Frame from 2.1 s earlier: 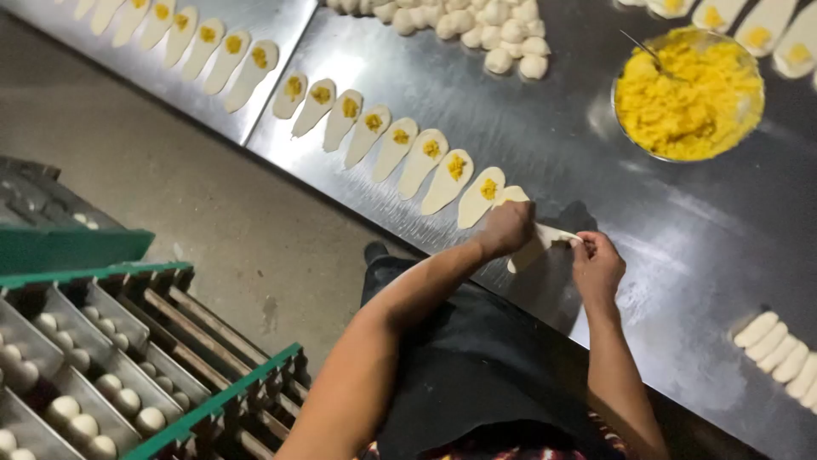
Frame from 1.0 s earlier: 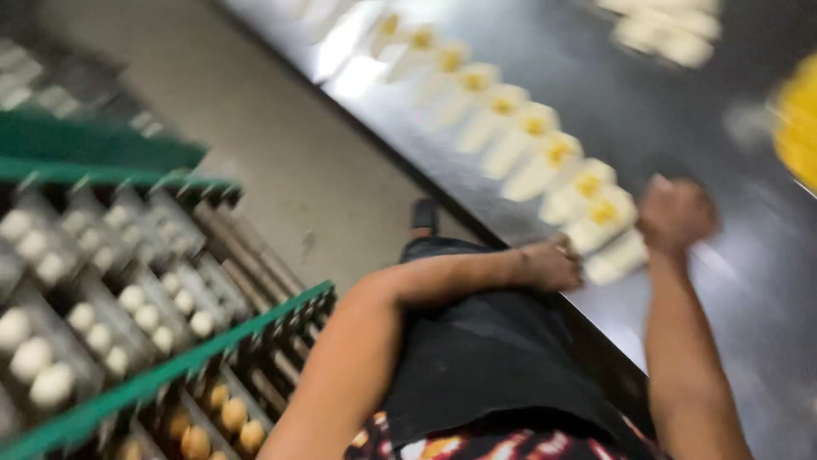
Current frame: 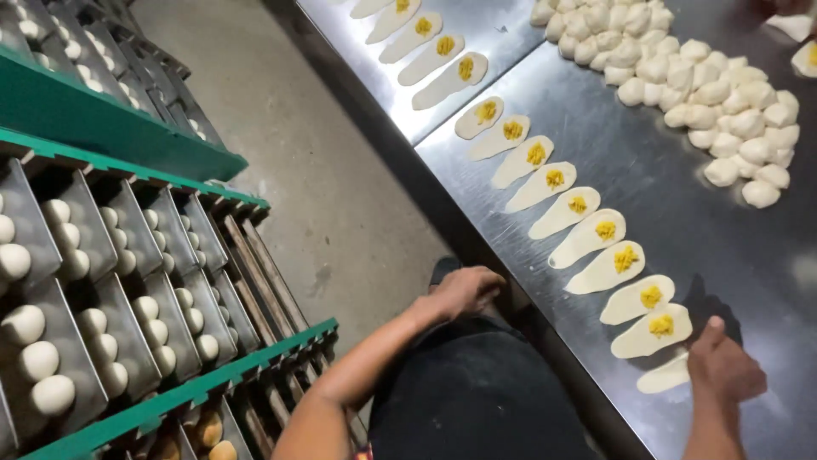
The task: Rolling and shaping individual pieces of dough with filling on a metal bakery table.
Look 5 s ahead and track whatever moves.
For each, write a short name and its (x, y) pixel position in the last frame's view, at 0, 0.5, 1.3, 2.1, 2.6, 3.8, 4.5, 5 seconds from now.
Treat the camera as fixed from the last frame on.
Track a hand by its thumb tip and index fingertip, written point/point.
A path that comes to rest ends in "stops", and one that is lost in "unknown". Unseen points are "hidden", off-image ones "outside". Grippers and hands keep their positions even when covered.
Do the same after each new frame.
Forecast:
filled dough piece: (666, 373) (637, 383) (789, 420) hidden hidden (729, 395) stops
filled dough piece: (652, 331) (652, 331) (652, 331) (652, 331) (517, 309) (511, 228) (552, 217) (552, 207)
left hand: (491, 288)/(501, 275) (497, 283)/(506, 276) (530, 253)/(530, 246) (467, 304)/(472, 293) (227, 192)/(199, 161) (450, 204)/(460, 204) (507, 222)/(516, 217) (551, 192)/(570, 184)
right hand: (711, 312)/(707, 333) (601, 390)/(654, 389) (738, 412)/(760, 417) (607, 303)/(634, 282) (548, 289)/(573, 264) (568, 231)/(567, 225) (550, 244)/(550, 239) (557, 224)/(572, 207)

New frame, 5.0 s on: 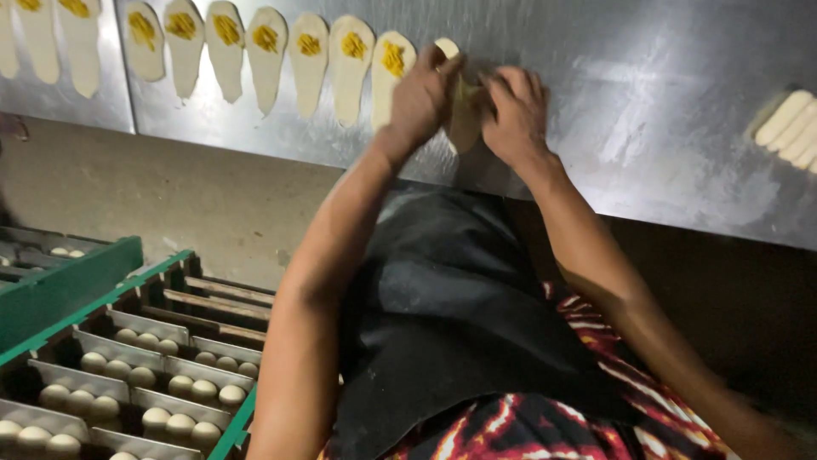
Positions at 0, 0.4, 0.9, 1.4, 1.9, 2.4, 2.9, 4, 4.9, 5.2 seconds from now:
filled dough piece: (465, 115) (454, 126) (462, 114) (485, 100) (503, 100) (537, 93) (544, 101) hidden (640, 20) outside
filled dough piece: (444, 52) (444, 52) (444, 52) (444, 52) (444, 52) (444, 52) (444, 52) (444, 52) (444, 52) (502, 62)
left hand: (453, 85)/(462, 60) (442, 111)/(453, 101) (458, 117)/(445, 111) (483, 119)/(490, 106) (487, 169)/(500, 137) (396, 171)/(401, 149) (364, 174)/(364, 161) (363, 165)/(362, 155) (429, 86)/(440, 71) (503, 28)/(507, 26)
right hand: (485, 107)/(483, 79) (478, 138)/(470, 128) (482, 112)/(477, 98) (491, 124)/(495, 111) (479, 36)/(499, 37) (537, 17)/(554, 37) (556, 18)/(558, 24) (584, 29)/(609, 28) (555, 74)/(576, 55) (528, 53)/(525, 40)

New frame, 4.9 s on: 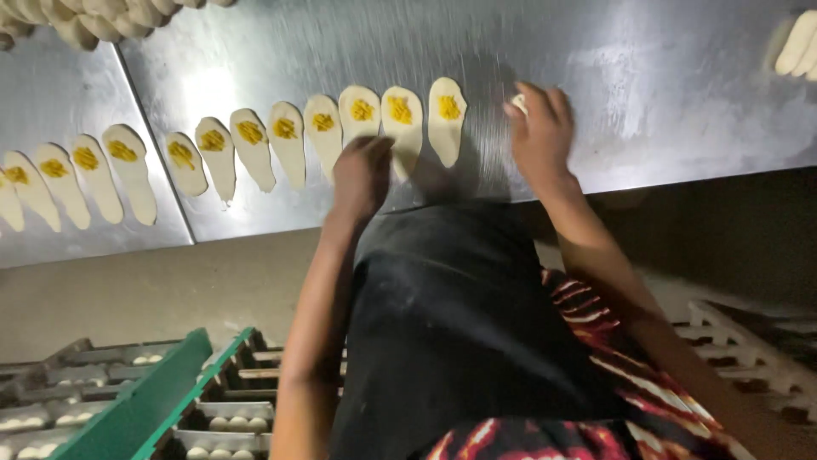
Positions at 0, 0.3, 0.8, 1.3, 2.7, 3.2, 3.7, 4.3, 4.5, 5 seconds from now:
filled dough piece: (520, 103) (695, 73) stops
filled dough piece: (446, 119) (464, 95) (473, 83) (474, 86) (551, 82) hidden hidden (576, 84) (589, 85) (656, 87)
filled dough piece: (402, 128) (402, 128) (402, 128) (402, 128) (402, 128) (402, 128) (402, 128) (402, 128) (402, 128) (517, 119)
left hand: (386, 152)/(392, 136) (443, 77)/(447, 74) (440, 93)/(441, 85) (457, 140)/(457, 116) (401, 206)/(402, 187) (402, 205)/(404, 186) (404, 200)/(405, 175) (407, 184)/(409, 161) (434, 166)/(438, 147) (469, 125)/(479, 108)
right hand: (504, 107)/(518, 85) (475, 90)/(469, 80) (483, 88)/(477, 75) (482, 106)/(482, 97) (527, 24)/(533, 27) (516, 70)/(544, 33) unknown

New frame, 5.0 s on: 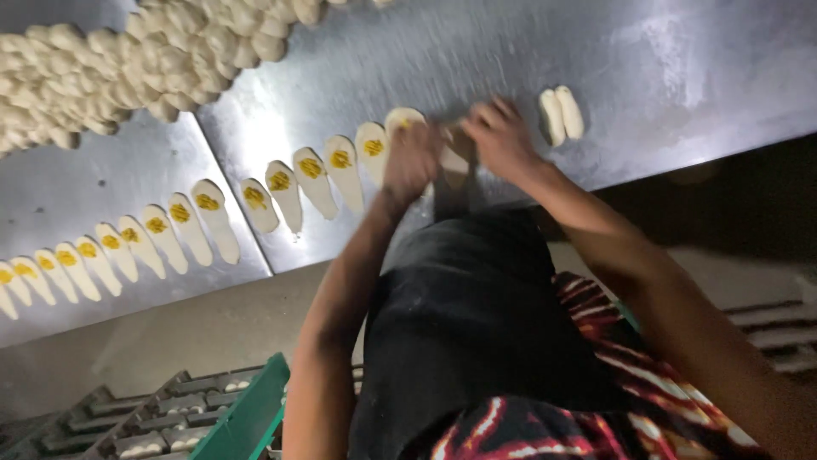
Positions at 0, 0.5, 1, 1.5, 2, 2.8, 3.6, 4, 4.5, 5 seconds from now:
filled dough piece: (453, 151) (451, 136) (449, 129) (457, 117) (471, 145) hidden (505, 163) (559, 94) (551, 102) (551, 102)
filled dough piece: (403, 123) (403, 123) (403, 123) (403, 123) (403, 123) (403, 123) (403, 123) (403, 123) (443, 144) (441, 139)
left hand: (433, 155)/(440, 137) (431, 141)/(428, 135) (460, 178)/(467, 152) (473, 204)/(478, 181) (478, 202)/(488, 167) (391, 266)/(383, 244) (366, 231)/(363, 216) (371, 208)/(366, 194) (426, 122)/(430, 110) (430, 141)/(424, 127)
right hand: (479, 133)/(469, 128) (475, 123)/(471, 113) (461, 113)/(461, 102) (433, 57)/(448, 45) (458, 55)/(477, 58) (481, 119)/(503, 82) (526, 163)/(539, 133) (562, 90)/(602, 63) (465, 116)/(453, 105) (470, 115)/(462, 104)

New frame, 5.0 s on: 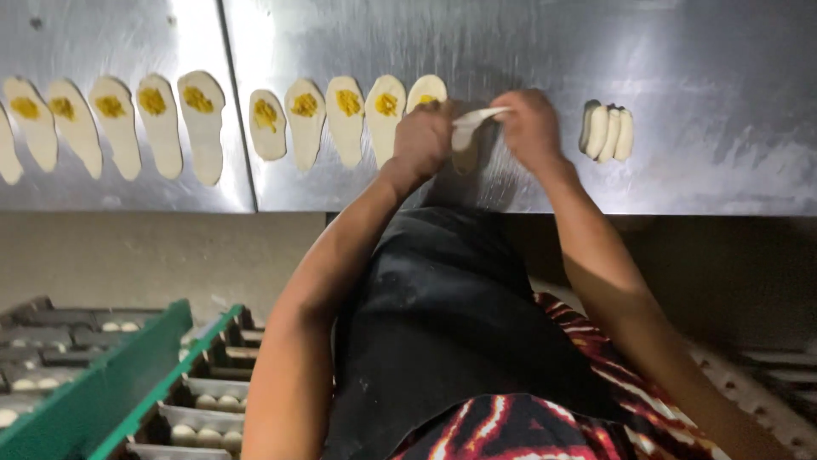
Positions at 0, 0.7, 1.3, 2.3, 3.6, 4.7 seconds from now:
filled dough piece: (470, 128) (452, 133) (452, 134) (445, 169) (594, 192) (594, 192)
filled dough piece: (426, 96) (426, 96) (426, 96) (426, 96) (452, 162) (455, 160)
left hand: (451, 127)/(449, 111) (467, 186)/(480, 158) (386, 203)/(393, 171) (344, 233)/(350, 211) (437, 128)/(444, 117) (452, 198)/(459, 177)
right hand: (500, 116)/(497, 102) (456, 67)/(468, 61) (460, 61)/(486, 77) (489, 159)/(532, 124) (474, 127)/(468, 113) (479, 122)/(479, 117)

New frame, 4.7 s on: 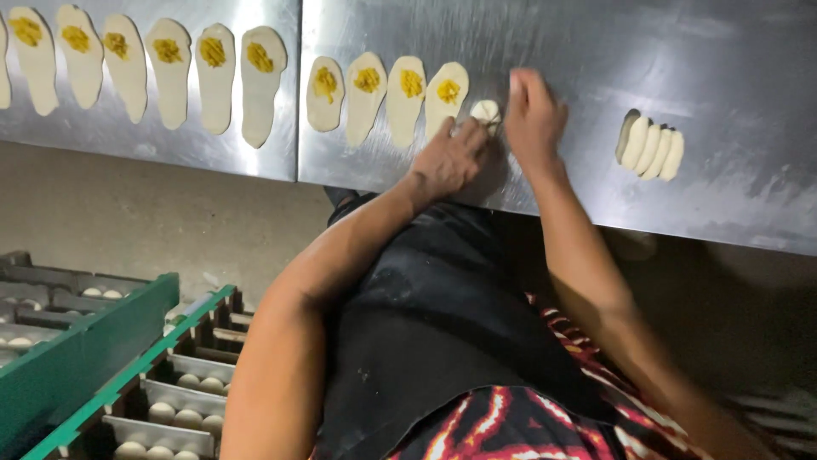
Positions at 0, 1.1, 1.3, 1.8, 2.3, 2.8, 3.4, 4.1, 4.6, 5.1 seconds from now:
filled dough piece: (485, 116) (503, 120) (525, 145) (519, 123) (511, 133) (667, 116) (703, 147) stops
filled dough piece: (446, 97) (446, 97) (446, 97) (446, 97) (446, 97) (446, 97) (541, 128) (557, 163) (567, 111) (537, 133)
left hand: (468, 166)/(476, 146) (410, 196)/(416, 175) (407, 192)/(412, 173) (394, 192)/(399, 176) (407, 178)/(415, 161) (432, 161)/(441, 142) (459, 137)/(472, 129) (514, 149)/(516, 138) (510, 179)/(521, 155) (496, 151)/(494, 145)
right hand: (509, 86)/(509, 83) (513, 58)/(529, 77) (541, 74)/(552, 91) (506, 144)/(555, 112) (511, 157)/(536, 128) (617, 119)/(631, 108) (519, 135)/(514, 128) (538, 140)/(534, 133) (538, 33)/(543, 32) (546, 39)/(554, 59)

